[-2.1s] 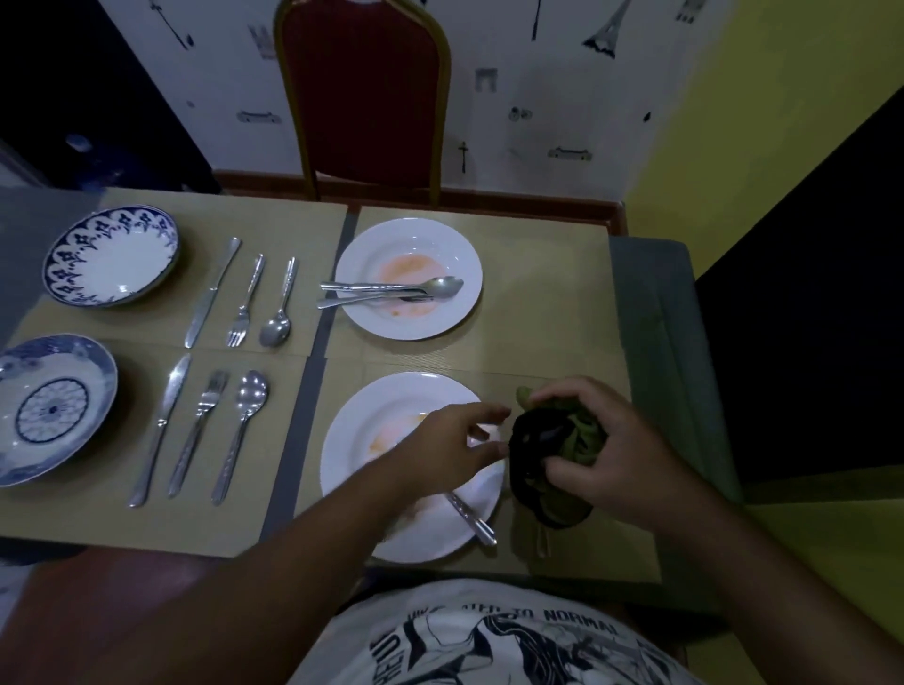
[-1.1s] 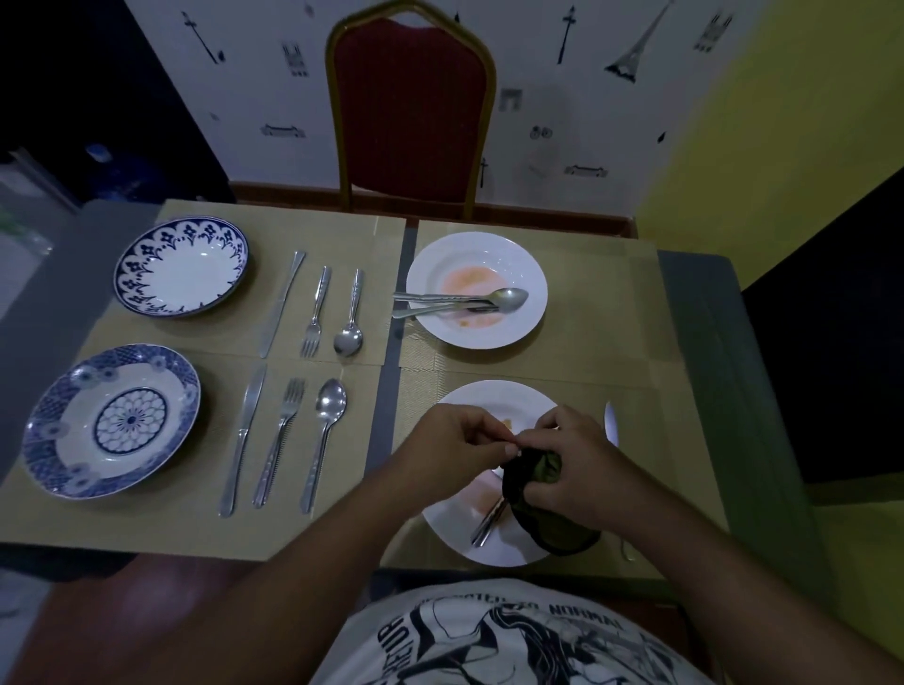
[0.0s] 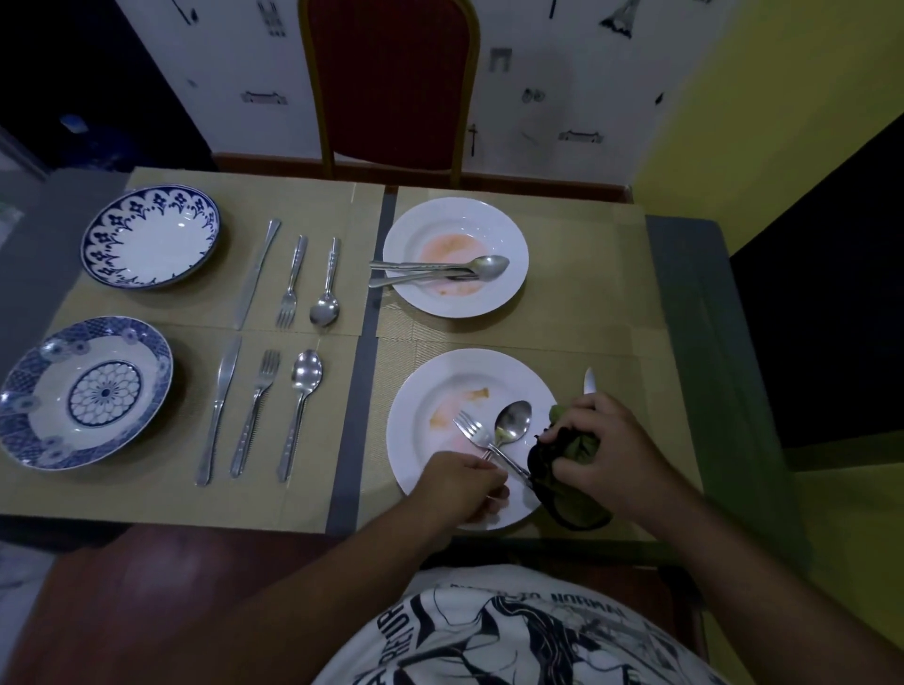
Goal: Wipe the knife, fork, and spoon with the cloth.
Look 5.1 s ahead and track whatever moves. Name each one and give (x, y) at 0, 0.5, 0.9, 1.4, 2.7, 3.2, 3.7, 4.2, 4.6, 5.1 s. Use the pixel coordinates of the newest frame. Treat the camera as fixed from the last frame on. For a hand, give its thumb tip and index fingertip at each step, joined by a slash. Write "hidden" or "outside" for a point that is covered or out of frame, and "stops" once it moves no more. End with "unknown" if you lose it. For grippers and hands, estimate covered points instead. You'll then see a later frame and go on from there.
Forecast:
green and black cloth: (565, 473) (594, 467) (540, 430) (503, 424) (512, 409) (501, 419) (569, 411) (692, 458) (712, 467) (703, 463)
silver fork: (499, 452) (527, 444) (523, 484) (462, 492) (447, 430) (445, 426) (502, 444) (655, 427) (660, 435) (640, 441)
left hand: (502, 474)/(506, 483) (525, 456)/(529, 466) (510, 464)/(528, 476) (474, 460)/(497, 466) (438, 440)/(460, 439) (441, 431)/(464, 429) (501, 450)/(506, 448) (635, 426)/(644, 430) (645, 435)/(644, 435) (647, 472)/(638, 409)
right hand: (555, 467)/(543, 444) (582, 463)/(570, 437) (532, 415)/(521, 391) (494, 428)/(489, 408) (503, 395)/(497, 371) (490, 416)/(485, 390) (559, 400)/(560, 376) (679, 447)/(681, 423) (698, 454)/(701, 431) (689, 455)/(690, 433)

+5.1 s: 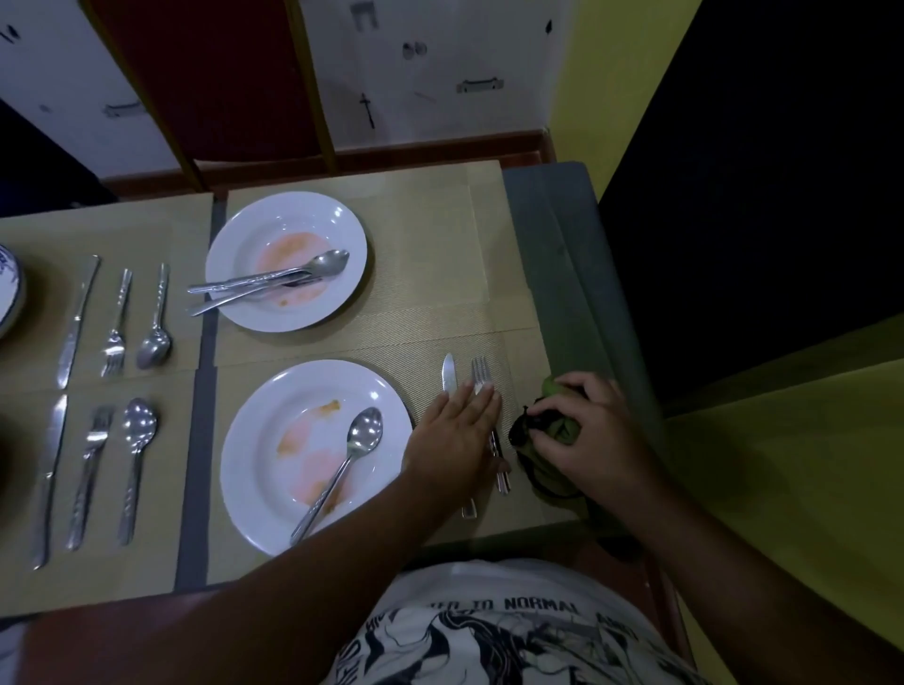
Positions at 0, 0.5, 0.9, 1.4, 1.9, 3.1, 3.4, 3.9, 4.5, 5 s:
green and black cloth: (547, 443) (452, 424) (356, 467) (350, 471) (316, 448) (381, 435) (444, 446) (566, 436) (572, 426) (423, 432)
silver spoon: (343, 466) (343, 466) (325, 467) (309, 467) (287, 503) (308, 444) (383, 428) (525, 413) (529, 403) (529, 403)
left hand: (509, 457)/(497, 390) (378, 478)/(363, 426) (318, 484)/(317, 492) (299, 483)/(326, 475) (293, 489)/(316, 481) (290, 468)/(313, 461) (378, 445)/(390, 440) (521, 424)/(525, 427) (526, 421)/(538, 424) (327, 416)/(338, 404)
right hand: (534, 437)/(531, 413) (435, 448)/(435, 424) (357, 492)/(346, 477) (346, 484)/(341, 473) (317, 457)/(302, 442) (375, 438)/(370, 419) (440, 453)/(431, 429) (559, 445)/(557, 423) (566, 430)/(563, 413) (414, 439)/(407, 420)

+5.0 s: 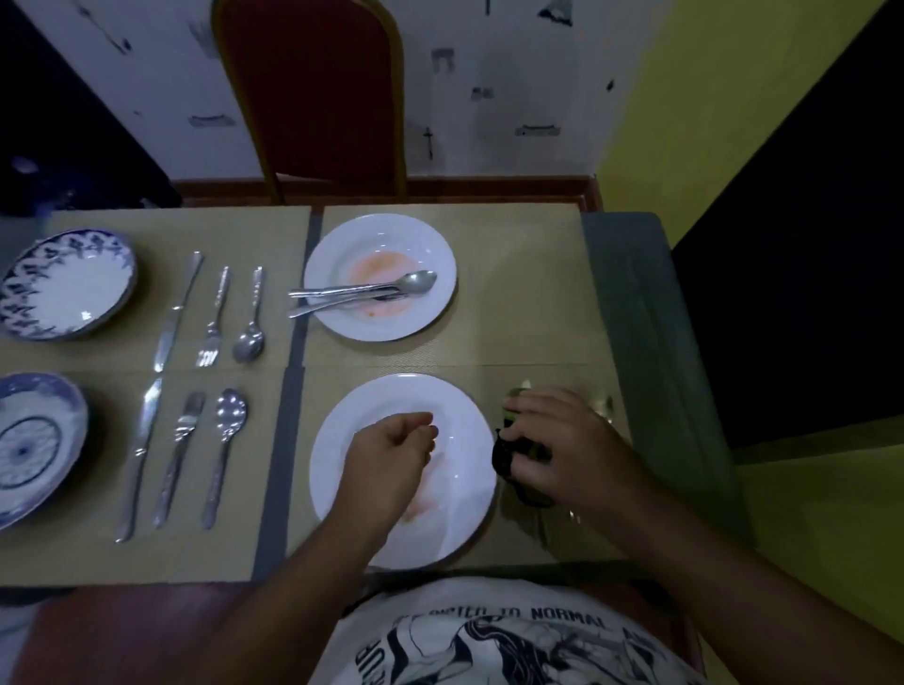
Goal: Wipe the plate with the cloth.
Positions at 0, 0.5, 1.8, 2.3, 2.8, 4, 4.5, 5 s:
green and black cloth: (520, 452) (401, 460) (379, 470) (387, 452) (402, 448) (355, 485) (393, 423) (393, 422)
white plate: (403, 470) (411, 469) (417, 470) (410, 462) (414, 459) (414, 454) (406, 443) (412, 453)
left hand: (426, 426)/(434, 416) (317, 478)/(310, 452) (316, 476)/(339, 470) (312, 469)/(331, 473) (315, 463)/(334, 463) (311, 453)/(330, 453) (307, 448)/(322, 440) (311, 455)/(329, 447)
right hand: (511, 457)/(504, 438) (396, 496)/(388, 492) (371, 508)/(357, 481) (384, 476)/(376, 447) (397, 468)/(398, 438) (351, 511)/(343, 496) (386, 433)/(391, 413) (392, 435)/(390, 413)

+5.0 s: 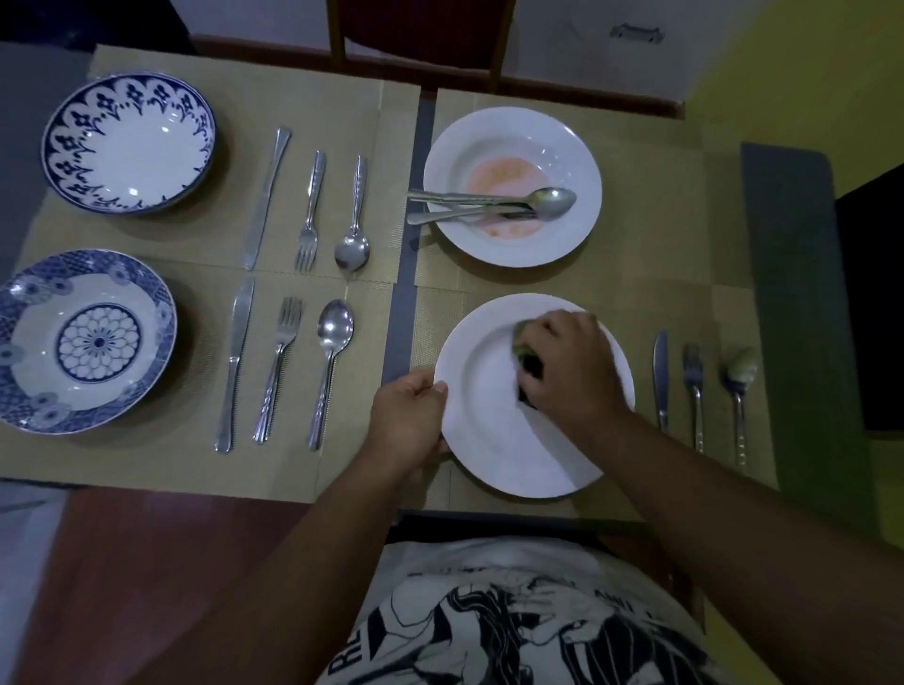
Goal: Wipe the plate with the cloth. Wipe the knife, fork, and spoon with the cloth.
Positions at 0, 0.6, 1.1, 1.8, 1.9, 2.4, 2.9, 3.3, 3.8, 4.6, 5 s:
green and black cloth: (528, 362) (489, 377) (544, 460) (560, 409) (549, 446) (591, 393) (569, 344) (551, 271) (566, 260) (597, 249) (540, 265)
white plate: (534, 395) (540, 399) (537, 397) (533, 399) (534, 404) (529, 415) stops
silver table knife: (466, 213) (466, 213) (466, 213) (466, 213) (466, 213) (466, 213) (466, 213) (482, 211) (486, 236) (498, 256) (512, 260)
left hand: (442, 387)/(465, 381) (424, 369)/(466, 382) (441, 393)/(452, 372) (436, 390)/(447, 371) (441, 391)/(450, 372) (464, 381)/(457, 345) (481, 281)/(482, 251) (448, 215)/(451, 214) (460, 244)/(467, 243) (474, 281)/(495, 277) (494, 280)/(520, 272)
right hand: (526, 375)/(526, 351) (485, 351)/(484, 318) (545, 472)/(511, 456) (554, 409)/(544, 397) (547, 451)/(534, 439) (579, 366)/(562, 354) (557, 315)/(543, 295) (546, 239)/(534, 219) (564, 230)/(552, 203) (596, 215)/(582, 191) (536, 258)/(517, 242)

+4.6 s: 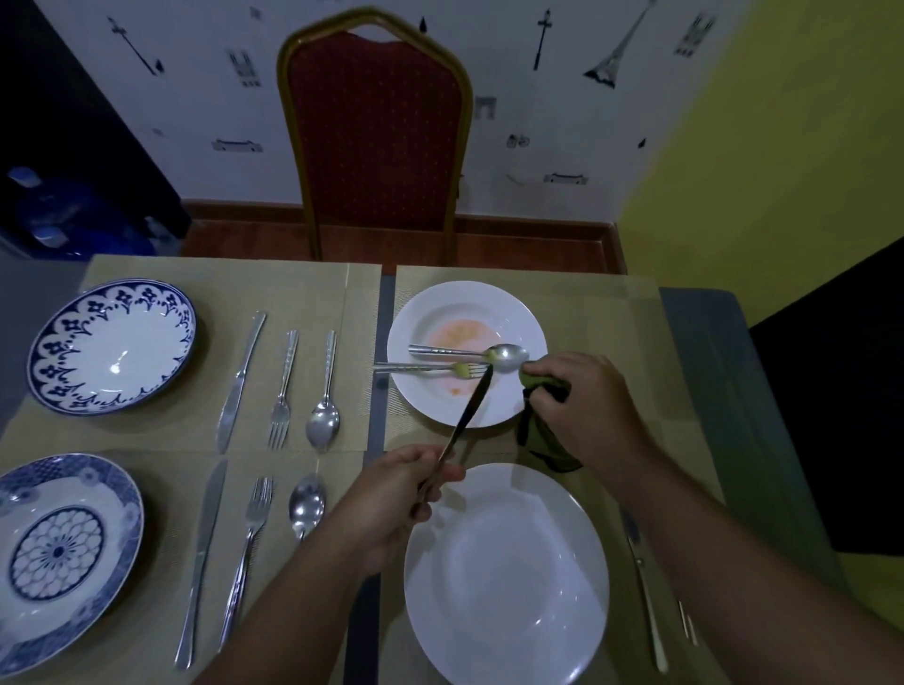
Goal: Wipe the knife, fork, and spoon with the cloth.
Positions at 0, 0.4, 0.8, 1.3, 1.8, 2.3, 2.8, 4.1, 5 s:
green and black cloth: (544, 421) (494, 444) (550, 443) (601, 469) (673, 457) (673, 438) (658, 435) (564, 410) (479, 411)
silver table knife: (456, 431) (468, 437) (469, 462) (539, 407) (609, 436) (601, 404) (597, 365) stops
silver fork: (432, 369) (432, 369) (432, 369) (432, 369) (432, 369) (432, 369) (432, 369) (432, 369) (450, 399)
left hand: (435, 462)/(455, 455) (453, 461)/(476, 452) (459, 488)/(476, 483) (534, 443)/(547, 439) (594, 422)/(614, 413) (615, 386)/(603, 377) (613, 439)/(610, 396) (509, 418)/(487, 380) (444, 401)/(457, 400)
right hand: (539, 390)/(523, 370) (490, 438)/(471, 423) (548, 413)/(531, 400) (593, 438)/(578, 411) (668, 432)/(656, 408) (669, 416)/(657, 395) (652, 411)/(640, 391) (557, 391)/(542, 379) (478, 396)/(457, 381)

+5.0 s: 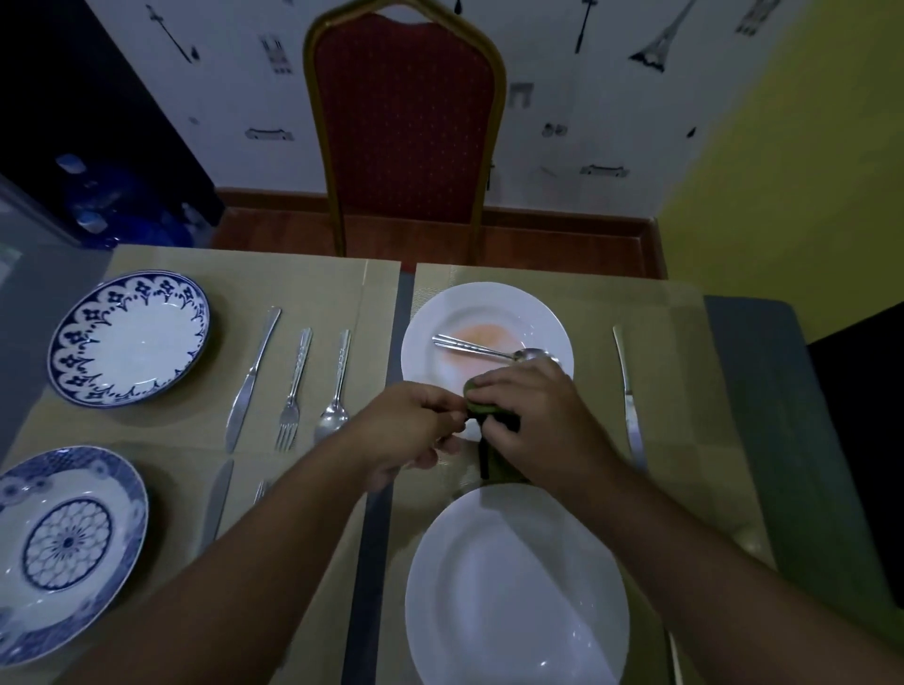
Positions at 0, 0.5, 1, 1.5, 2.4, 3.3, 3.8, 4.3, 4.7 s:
green and black cloth: (493, 431) (508, 424) (520, 423) (555, 457) (745, 481) (751, 484) (694, 462) (571, 428) (562, 414)
silver fork: (463, 414) (455, 419) (452, 435) (481, 411) (686, 418) (676, 405) stops
left hand: (456, 415)/(471, 415) (452, 428)/(462, 417) (443, 447)/(459, 446) (480, 408)/(499, 410) (693, 420)/(681, 418) (691, 468)/(684, 407) (634, 441)/(617, 386) (473, 350)/(472, 338) (481, 350)/(484, 348)
right hand: (493, 414)/(471, 396) (509, 400)/(486, 381) (509, 381)/(493, 371) (554, 413)/(532, 395) (744, 452)/(730, 429) (745, 450)/(731, 428) (688, 430)/(672, 414) (564, 398)/(549, 382) (562, 387)/(544, 369)

